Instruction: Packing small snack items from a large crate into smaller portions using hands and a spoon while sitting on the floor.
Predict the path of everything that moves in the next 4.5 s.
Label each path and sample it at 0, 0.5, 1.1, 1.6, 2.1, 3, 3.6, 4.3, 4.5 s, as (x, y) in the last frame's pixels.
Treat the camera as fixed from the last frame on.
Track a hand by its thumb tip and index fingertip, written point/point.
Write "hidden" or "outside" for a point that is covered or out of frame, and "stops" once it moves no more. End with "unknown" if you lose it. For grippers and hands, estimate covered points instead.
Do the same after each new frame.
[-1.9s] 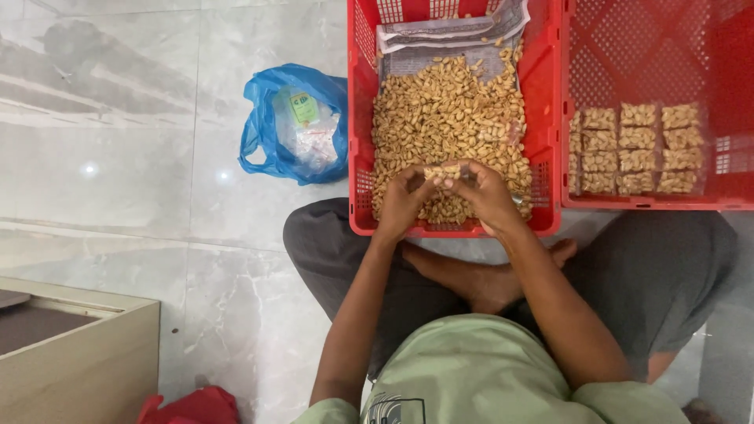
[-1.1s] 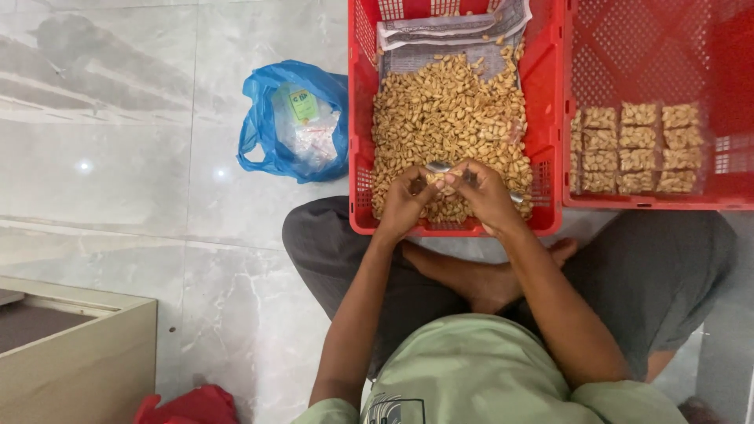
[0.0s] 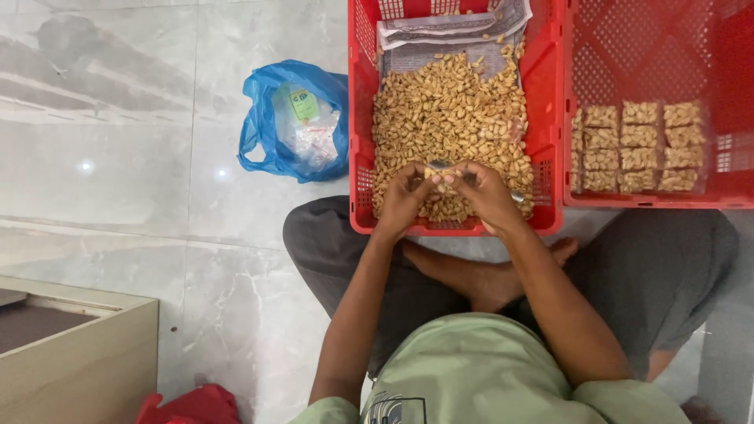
right hand: (442, 180)/(444, 175) (449, 166)/(443, 159) (439, 182)/(441, 170) (441, 177)/(445, 179) (444, 177)/(446, 178) (436, 185)/(441, 164) (447, 165)/(444, 159) (443, 178)/(455, 183) (445, 178)/(456, 180)

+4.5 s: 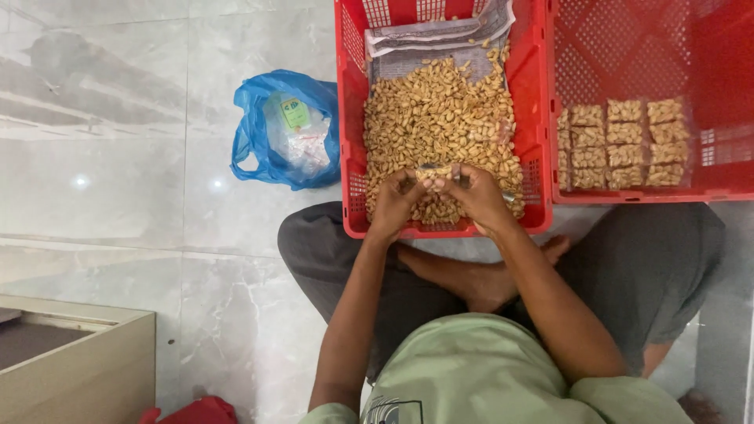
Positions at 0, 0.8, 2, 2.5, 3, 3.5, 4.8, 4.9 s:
left hand: (431, 183)/(426, 178) (434, 187)/(428, 183) (430, 181)/(426, 183) (432, 183)/(425, 178) (429, 178)/(424, 159) (433, 186)/(428, 180) (437, 187)/(431, 175) (435, 186)/(430, 174)
right hand: (437, 181)/(449, 183) (434, 177)/(441, 182) (436, 182)/(439, 180) (433, 184)/(437, 176) (437, 187)/(445, 149) (435, 185)/(437, 176) stops

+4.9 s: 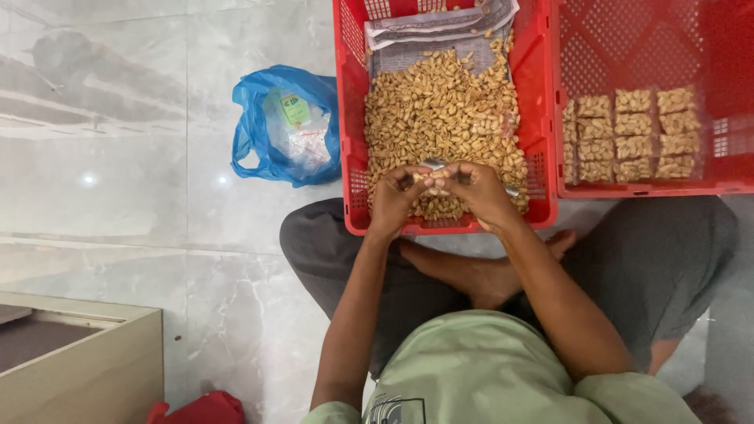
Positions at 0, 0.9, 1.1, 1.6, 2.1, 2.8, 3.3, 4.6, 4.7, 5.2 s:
clear packet filled with peanuts: (432, 181) (432, 175) (431, 178) (433, 177) (493, 118) (553, 77) (552, 89) hidden hidden hidden
left hand: (435, 183)/(430, 171) (434, 178)/(426, 161) (438, 182)/(431, 172) (442, 182)/(434, 168) (437, 172)/(430, 144) (434, 170)/(430, 148) (432, 166)/(429, 148) (325, 167)/(312, 162) (320, 162)/(314, 163) (301, 155)/(300, 157)
right hand: (434, 182)/(440, 176) (434, 183)/(435, 160) (434, 181)/(436, 170) (443, 185)/(447, 176) (521, 112)/(530, 105) (576, 72)/(567, 64) (563, 84)/(556, 77) (463, 209)/(461, 203) stops

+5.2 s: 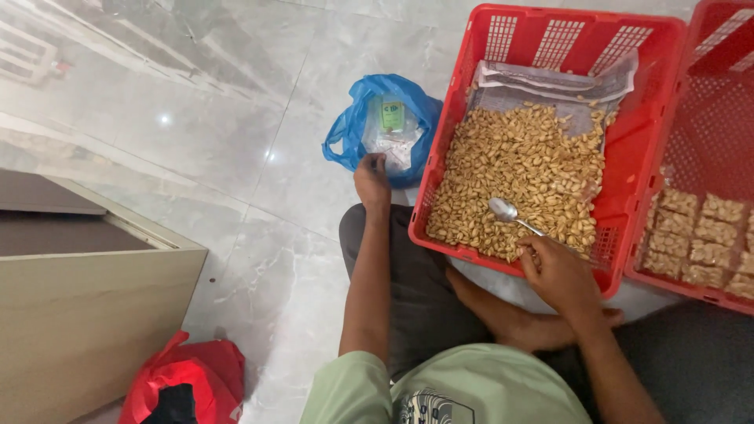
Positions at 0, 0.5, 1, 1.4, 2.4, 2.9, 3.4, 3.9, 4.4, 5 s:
small clear plastic pouch: (379, 163) (487, 203) (507, 217) (508, 223) stops
left hand: (383, 157)/(381, 159) (479, 208)/(492, 187) (507, 226)/(515, 196) (513, 229)/(509, 223) (498, 227)/(505, 220) (502, 227)/(498, 225) (508, 228)/(498, 227) (501, 232)/(490, 232) (502, 227)/(497, 229) (503, 234)/(491, 236)
right hand: (524, 254)/(523, 246) (531, 223)/(533, 203) (519, 226)/(519, 222) (513, 231)/(518, 230) (510, 233)/(511, 224) (501, 235)/(513, 225) (508, 236)/(510, 230) (516, 230)/(513, 229) (508, 237)/(511, 214) (513, 233)/(515, 225)

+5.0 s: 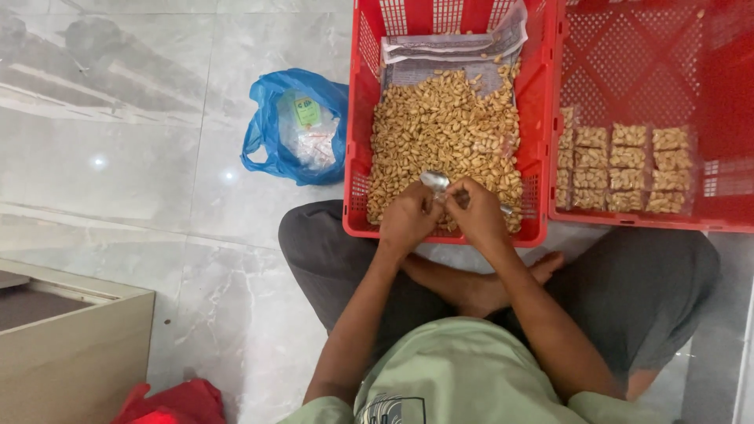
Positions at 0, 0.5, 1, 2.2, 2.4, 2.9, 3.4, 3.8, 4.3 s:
small clear plastic pouch: (439, 199) (445, 195) (439, 196) (436, 191) (432, 191) (427, 188) (419, 184) stops
metal spoon: (436, 180) (436, 180) (436, 180) (436, 180) (436, 180) (471, 195) (471, 192) (464, 197) (477, 202)
left hand: (436, 206)/(426, 211) (444, 211)/(447, 179) (442, 204)/(443, 180) (442, 199)/(437, 173) (440, 198)/(435, 168) (443, 193)/(434, 169) (436, 188)/(422, 163) (436, 187)/(424, 164) (437, 189)/(424, 182)
right hand: (447, 204)/(447, 195) (451, 199)/(453, 191) (441, 203)/(442, 196) (445, 195)/(439, 183) (446, 193)/(437, 181) (494, 203)/(500, 201) (484, 201)/(494, 197) (488, 205)/(473, 195) (499, 211)/(492, 204)

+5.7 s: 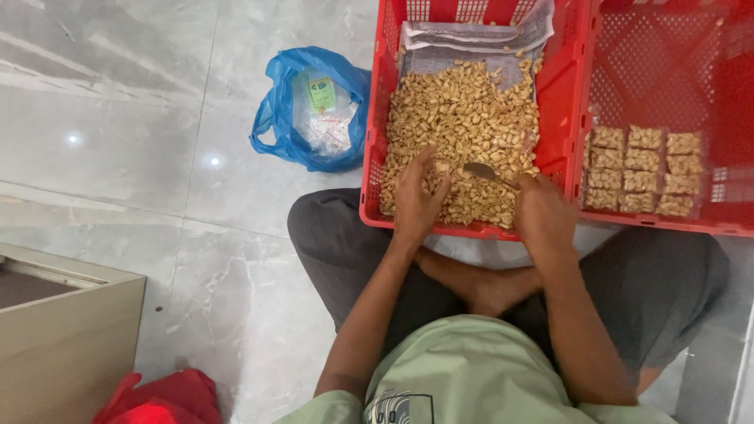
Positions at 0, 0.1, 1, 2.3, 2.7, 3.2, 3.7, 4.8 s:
small clear plastic pouch: (436, 175) (437, 176) (436, 179) (444, 184) (444, 185) (434, 183) (420, 171) (432, 178)
metal spoon: (501, 179) (493, 178) (494, 168) (485, 171) (486, 176) (529, 133) (467, 202) (481, 166)
left hand: (450, 180)/(435, 149) (449, 178)/(443, 153) (450, 177)/(444, 157) (451, 188)/(453, 161) (456, 188)/(454, 161) (453, 181)/(441, 156) (439, 170)/(426, 146) (445, 178)/(441, 156)
right hand: (527, 198)/(518, 186) (517, 200)/(505, 186) (519, 189)/(513, 177) (464, 173)/(463, 170) (465, 179)/(462, 178) (526, 156)/(515, 154) (486, 207)/(483, 211) (505, 185)/(498, 177)

